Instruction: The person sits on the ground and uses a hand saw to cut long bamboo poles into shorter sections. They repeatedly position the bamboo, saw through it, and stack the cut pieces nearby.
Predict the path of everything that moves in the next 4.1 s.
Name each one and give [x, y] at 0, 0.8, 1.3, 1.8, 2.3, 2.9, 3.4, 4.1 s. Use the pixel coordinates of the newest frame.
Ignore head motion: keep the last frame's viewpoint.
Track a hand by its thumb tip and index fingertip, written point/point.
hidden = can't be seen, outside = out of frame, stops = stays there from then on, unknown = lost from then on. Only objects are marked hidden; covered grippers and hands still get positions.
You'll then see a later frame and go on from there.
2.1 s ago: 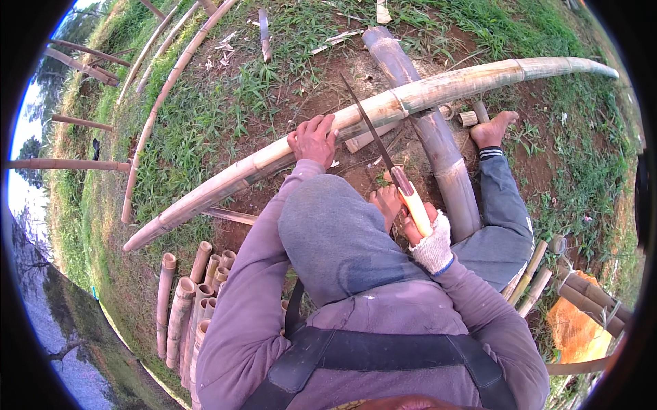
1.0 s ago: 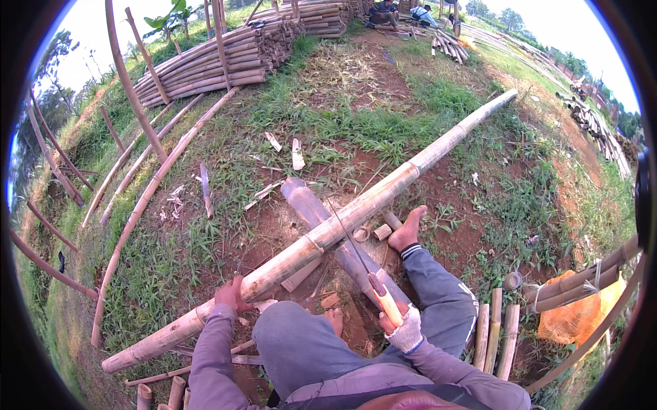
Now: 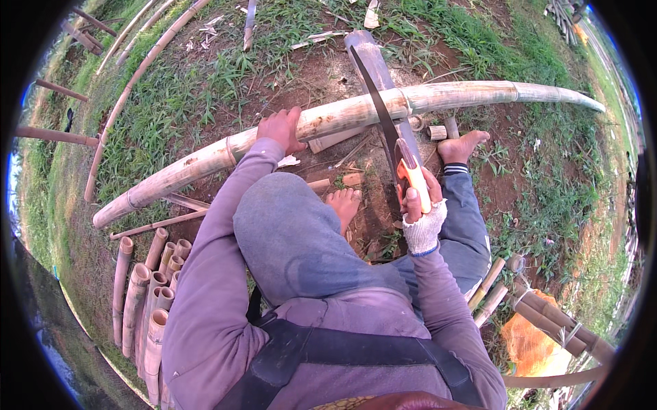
hand saw with orange handle: [394, 141] [396, 173] [392, 155] [386, 139] [378, 112] [378, 118] [400, 160] [380, 101]
right hand: [409, 188]/[417, 172] [413, 223]/[421, 203] [410, 205]/[418, 186] [403, 194]/[412, 177] [388, 156]/[397, 145] [393, 141]/[402, 128] [413, 203]/[421, 181] [397, 135]/[402, 121]

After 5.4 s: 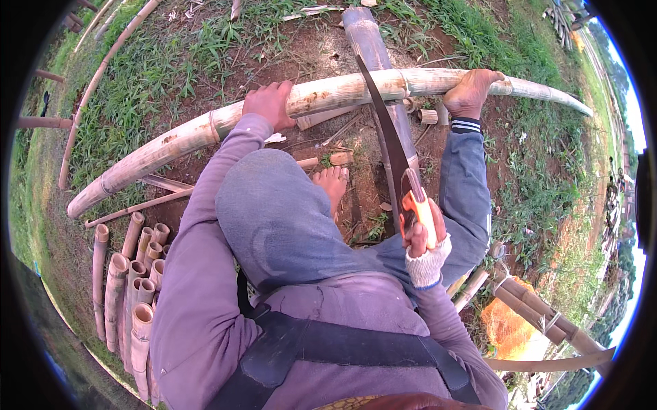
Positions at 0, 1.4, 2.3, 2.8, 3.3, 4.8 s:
hand saw with orange handle: [399, 162] [385, 83] [400, 167] [405, 179] [405, 182] [401, 148]
left hand: [291, 121]/[286, 90] [305, 118]/[300, 87] [296, 121]/[293, 87] [293, 122]/[289, 88] [292, 123]/[288, 87] [295, 120]/[294, 86]
right hand: [416, 214]/[426, 190] [408, 118]/[412, 109] [418, 209]/[426, 186] [419, 215]/[424, 193] [422, 222]/[425, 200] [413, 180]/[420, 162]

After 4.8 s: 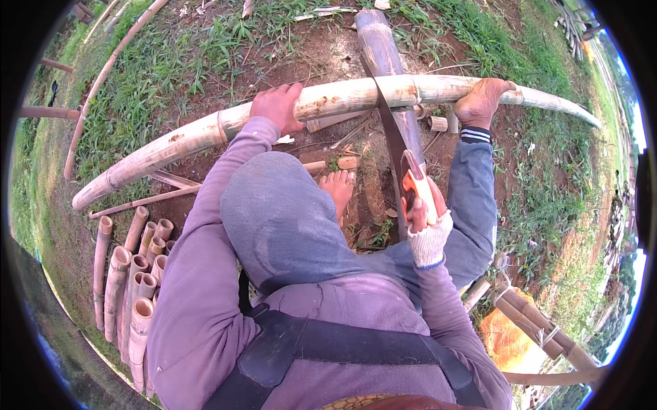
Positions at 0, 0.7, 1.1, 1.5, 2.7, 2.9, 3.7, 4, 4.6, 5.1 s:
hand saw with orange handle: [398, 152] [402, 184] [395, 166] [375, 101] [386, 168] [372, 136] [369, 136] [362, 104] [367, 165] [367, 165]
long thick bamboo pole: [357, 94] [347, 97] [344, 94] [347, 93] [349, 93] [354, 93] [355, 91] [359, 93] [450, 91] [450, 91]
short thick bamboo section: hidden hidden hidden hidden hidden hidden hidden hidden [219, 153] [209, 163]
left hand: [291, 126]/[289, 91] [290, 132]/[288, 97] [284, 128]/[281, 93] [291, 124]/[290, 89] [285, 131]/[279, 92] [287, 131]/[280, 91] [281, 130]/[278, 93] [286, 131]/[282, 93] [288, 156]/[283, 113] [170, 168]/[182, 157]
right hand: [412, 184]/[418, 166] [423, 244]/[423, 239] [412, 208]/[414, 209] [392, 139]/[395, 146] [401, 217]/[406, 215] [388, 182]/[394, 185] [380, 183]/[388, 185] [373, 151]/[381, 158] [370, 124]/[378, 106] [390, 108]/[377, 97]

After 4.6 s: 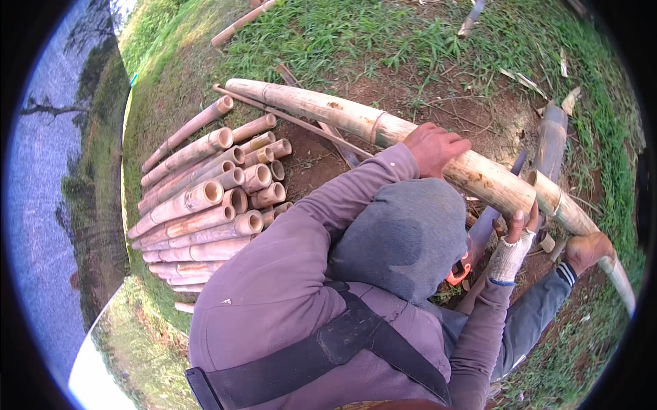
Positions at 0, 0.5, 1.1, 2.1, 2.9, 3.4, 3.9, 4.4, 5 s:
long thick bamboo pole: [581, 225] [581, 225] [581, 225] [581, 225] [581, 225] [581, 225] [616, 273] [562, 194] [551, 186]
short thick bamboo section: [395, 133] [391, 129] [296, 114] [191, 153] [195, 146] hidden hidden hidden hidden
left hand: [444, 182]/[465, 146] [344, 110]/[355, 110] [240, 127]/[253, 123] [203, 157]/[197, 129] [229, 146]/[229, 130] [442, 165]/[461, 144] [521, 199]/[542, 169] [317, 96]/[341, 63] [418, 154]/[443, 118]
right hand: [521, 208]/[531, 199] [544, 209]/[537, 192] [501, 87]/[485, 84] [558, 234]/[567, 222] [512, 277]/[523, 269] [469, 270]/[480, 262] [466, 284]/[472, 279] [490, 285]/[495, 283] [517, 252]/[523, 252]

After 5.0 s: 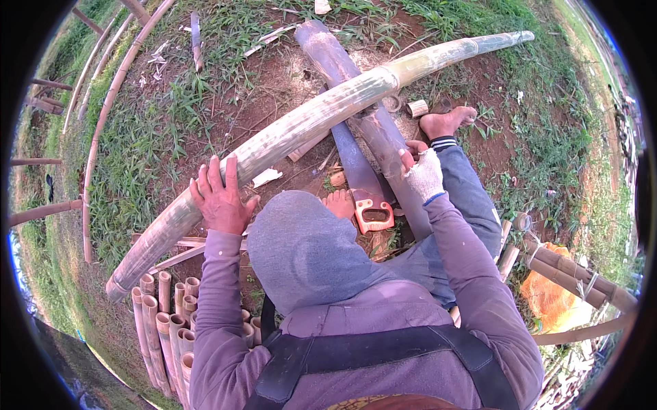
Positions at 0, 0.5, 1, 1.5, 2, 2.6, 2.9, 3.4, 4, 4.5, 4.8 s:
long thick bamboo pole: [339, 102] [336, 115] [283, 118] [280, 124] [279, 133] [294, 156] [291, 149] [286, 150] [311, 150] [343, 130] [356, 102]
thin bamboo measuring stick: [193, 252] [193, 252] [193, 252] [193, 252] [204, 243] [193, 223] [190, 218] [178, 225] [214, 178] [240, 163] [265, 140]
left hand: [249, 194]/[229, 156] [241, 192]/[227, 157] [160, 225]/[142, 197] [211, 191]/[177, 190] [220, 231]/[214, 240] [209, 209]/[199, 210] [200, 209]/[190, 207] [191, 201]/[183, 201] [257, 194]/[248, 153] [250, 185]/[243, 148] [279, 155]/[272, 118]
right hand: [400, 153]/[406, 146] [426, 59]/[414, 63] [329, 109]/[323, 115] [349, 130]/[352, 118] [331, 194]/[326, 176] [334, 179]/[315, 164] [320, 175]/[306, 160] [300, 167]/[290, 145] [303, 157]/[300, 131] [454, 79]/[445, 83] [454, 56]/[452, 65]

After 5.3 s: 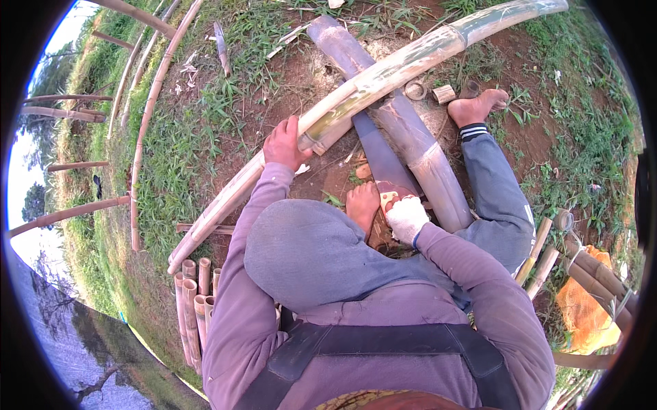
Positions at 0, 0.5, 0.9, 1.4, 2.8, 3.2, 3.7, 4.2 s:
hand saw with orange handle: [384, 164] [383, 205] [374, 256] [310, 192] [281, 170] [161, 258] [195, 209] [217, 189]
long thick bamboo pole: [375, 82] [369, 89] [362, 91] [363, 92] [358, 98] [352, 101] [345, 105] [346, 104]
thin bamboo measuring stick: [275, 149] [269, 158] [264, 161] [266, 158] [237, 226] stops
left hand: [308, 150]/[294, 118] [300, 158]/[286, 121] [298, 159]/[282, 121] [302, 158]/[289, 119] [307, 185]/[291, 161] [295, 164]/[278, 136] stops
right hand: [397, 226]/[395, 214] [420, 256]/[423, 239] [458, 265]/[469, 246] [415, 199]/[419, 190] [382, 167]/[397, 135] [405, 202]/[418, 174] [380, 153]/[389, 129] [373, 139]/[382, 117]

